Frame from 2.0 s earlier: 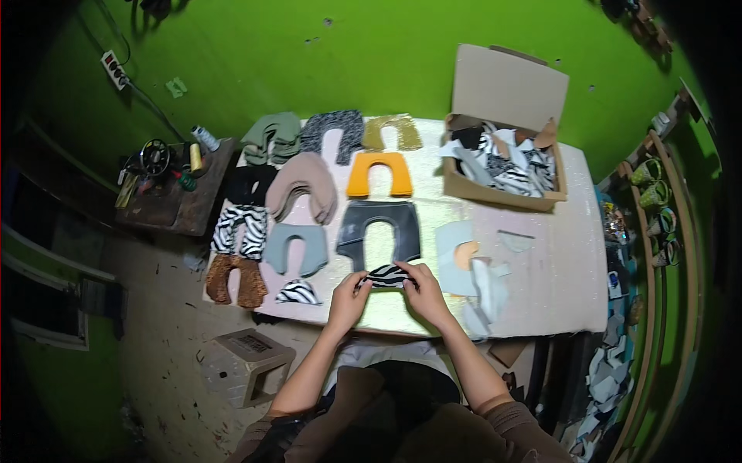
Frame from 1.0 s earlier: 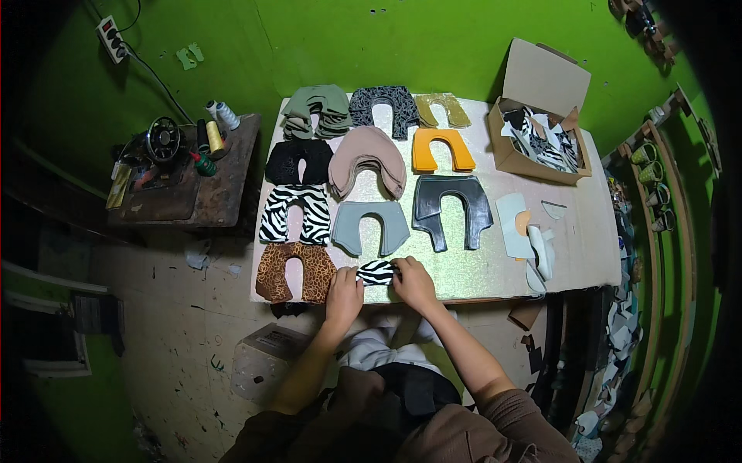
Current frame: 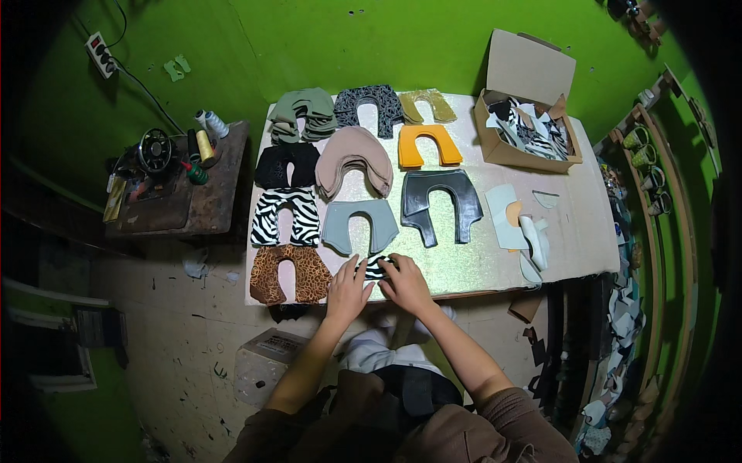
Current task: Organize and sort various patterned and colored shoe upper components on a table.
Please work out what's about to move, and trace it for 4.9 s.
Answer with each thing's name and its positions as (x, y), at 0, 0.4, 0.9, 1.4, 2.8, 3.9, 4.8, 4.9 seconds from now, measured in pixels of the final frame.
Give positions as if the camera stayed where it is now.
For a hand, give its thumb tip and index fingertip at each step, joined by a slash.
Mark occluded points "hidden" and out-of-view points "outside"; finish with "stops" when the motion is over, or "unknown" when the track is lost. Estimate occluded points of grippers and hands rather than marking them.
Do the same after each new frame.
zebra-print piece with white backing: (529, 269) (529, 269) (529, 269) (529, 275) (516, 229) (528, 236) (500, 220) (507, 222)
triangular zebra-print piece: (545, 199) (545, 199) (545, 199) (545, 199) (545, 199) (529, 229) (548, 208) (542, 214)
left hand: (370, 281)/(363, 260) (368, 282)/(366, 269) (459, 268)/(461, 259) (517, 274)/(522, 259) (501, 234)/(496, 232) (516, 235)/(513, 231) (487, 229)/(481, 223) (490, 232)/(485, 226)
right hand: (382, 282)/(383, 260) (383, 284)/(381, 266) (470, 268)/(471, 252) (523, 278)/(525, 257) (537, 217)/(534, 207) (530, 222)/(523, 220) (553, 210)/(548, 204) (549, 216)/(543, 207)

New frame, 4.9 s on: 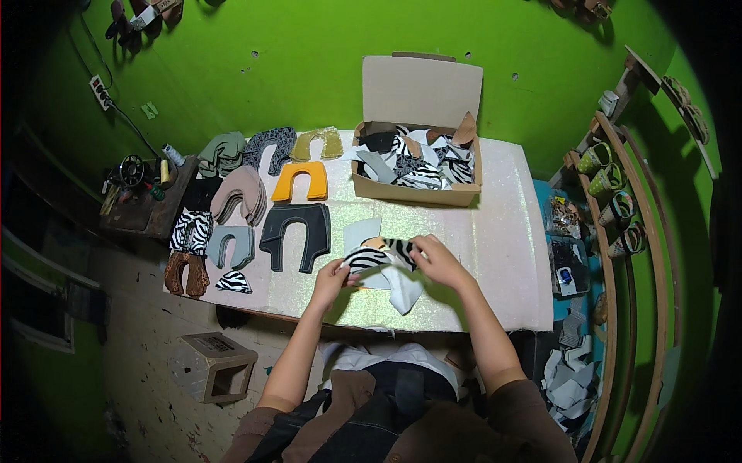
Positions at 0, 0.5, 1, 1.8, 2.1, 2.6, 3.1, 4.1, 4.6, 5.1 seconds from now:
zebra-print piece with white backing: (366, 258) (374, 273) (373, 271) (382, 269) (375, 268) (336, 266) (260, 286) (239, 285) stops
triangular zebra-print piece: (401, 251) (380, 266) (379, 267) (384, 267) (376, 267) (337, 265) (261, 285) (239, 284) stops
left hand: (347, 266)/(350, 260) (360, 271)/(370, 267) (358, 269)/(368, 266) (371, 275)/(377, 266) (364, 271)/(371, 263) (329, 266)/(335, 259) (262, 288)/(268, 281) (243, 298)/(239, 275) stops
right hand: (411, 254)/(409, 244) (393, 262)/(384, 256) (391, 266)/(389, 259) (387, 264)/(382, 256) (378, 278)/(376, 248) (343, 280)/(338, 251) (267, 297)/(265, 274) (250, 300)/(248, 273) stops

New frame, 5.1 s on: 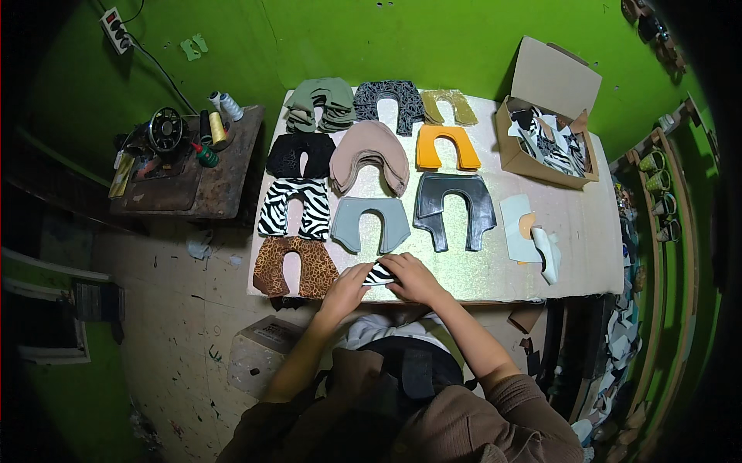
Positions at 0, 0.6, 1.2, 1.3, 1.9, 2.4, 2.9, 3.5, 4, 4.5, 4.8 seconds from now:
zebra-print piece with white backing: (378, 275) (383, 272) (382, 272) (382, 272) (402, 273) (392, 271) stops
triangular zebra-print piece: (378, 274) (383, 271) (382, 271) (382, 271) (403, 273) (392, 271) stops
black U-shaped upper with pale backing: (511, 225) (511, 225) (511, 225) (511, 225) (511, 225) (511, 225) (506, 222) (529, 217) (523, 209) (456, 190) (449, 186)
dusty pink curved upper with white backing: (547, 252) (547, 252) (547, 252) (547, 252) (547, 252) (547, 252) (560, 212) (564, 225) stops
left hand: (368, 289)/(371, 263) (365, 287)/(363, 267) (368, 287)/(365, 268) (370, 286)/(365, 266) (394, 275)/(391, 262) (476, 266)/(478, 256) (507, 262)/(512, 241) (530, 242)/(525, 231) (495, 228)/(489, 224) (417, 209)/(409, 203) (414, 202)/(407, 194)
right hand: (391, 286)/(382, 259) (400, 286)/(402, 262) (395, 285)/(401, 261) (395, 285)/(400, 260) (414, 278)/(420, 273) (507, 262)/(509, 239) (560, 227)/(562, 208) (542, 242)/(538, 232) (544, 221)/(540, 209) (486, 212)/(484, 191) (477, 207)/(475, 190)

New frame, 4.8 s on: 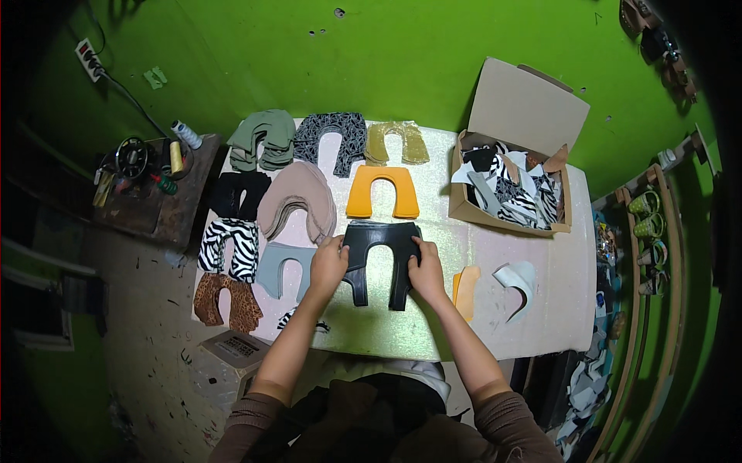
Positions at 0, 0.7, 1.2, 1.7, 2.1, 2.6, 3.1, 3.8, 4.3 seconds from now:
orange U-shaped upper: (466, 291) (466, 291) (466, 291) (466, 291) (466, 314) (470, 303) (436, 242) (385, 169) (383, 169)
left hand: (346, 247)/(341, 238) (379, 255)/(379, 224) (375, 251)/(375, 228) (407, 268)/(411, 245) (452, 282)/(456, 261) (453, 290)/(454, 288) (406, 242)/(405, 240) (361, 179)/(356, 176) (380, 191)/(380, 168)
right hand: (414, 257)/(416, 238) (389, 252)/(388, 224) (387, 250)/(388, 227) (438, 268)/(451, 251) (455, 286)/(469, 270) (472, 279)/(462, 260) (442, 257)/(439, 248) (413, 187)/(415, 178) (389, 191)/(390, 172)

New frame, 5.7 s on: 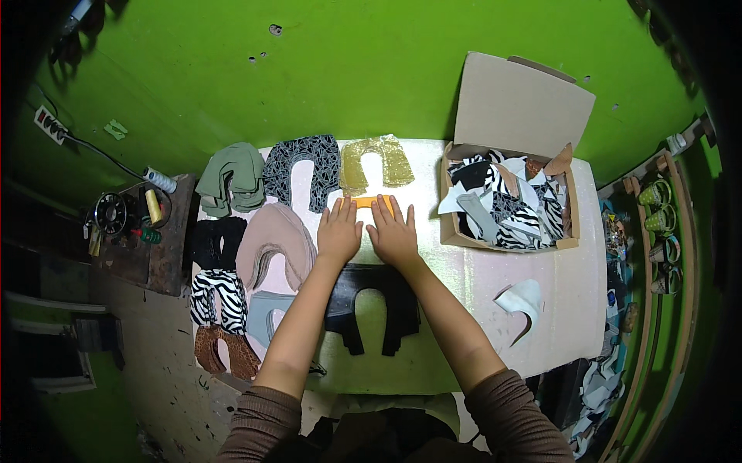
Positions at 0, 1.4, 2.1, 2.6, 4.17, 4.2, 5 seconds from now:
dusty pink curved upper with white backing: (523, 300) (490, 313) (482, 318) (448, 279) (274, 230) stops
left hand: (359, 223)/(352, 201) (449, 298)/(444, 273) (475, 307)/(470, 303) (424, 302)/(422, 290) (284, 258)/(276, 236) (291, 259)/(284, 237) (493, 215)/(488, 203)
right hand: (371, 228)/(376, 203) (495, 303)/(491, 290) (488, 314)/(482, 292) (473, 274)/(461, 264) (305, 269)/(307, 247) (314, 273)/(315, 252) (531, 218)/(527, 206)

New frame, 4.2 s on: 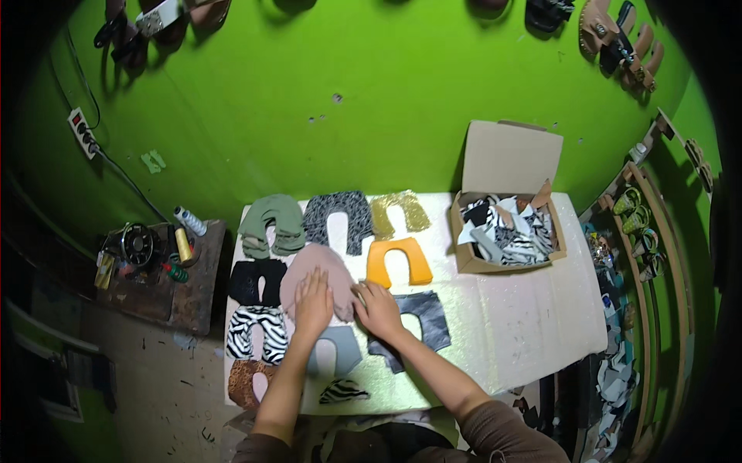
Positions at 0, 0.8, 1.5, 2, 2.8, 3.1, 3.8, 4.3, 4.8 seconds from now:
bunch of mixed shoe upper pieces: (496, 226) (496, 226) (485, 230) (488, 235) (515, 272) (494, 303) (498, 309) (504, 311) (512, 313)
left hand: (331, 292)/(324, 272) (497, 239)/(492, 231) (473, 236)/(460, 212) (474, 237)/(462, 213) (498, 279)/(482, 255) (484, 336)/(482, 322) (478, 316)/(447, 304) (478, 290)/(453, 284) (491, 351)/(499, 326)
right hand: (355, 301)/(356, 283) (526, 238)/(522, 229) (501, 232)/(504, 215) (508, 234)/(506, 221) (536, 276)/(529, 262) (519, 326)/(516, 306) (512, 346)/(509, 325) (521, 284)/(516, 273) (534, 319)/(531, 293)

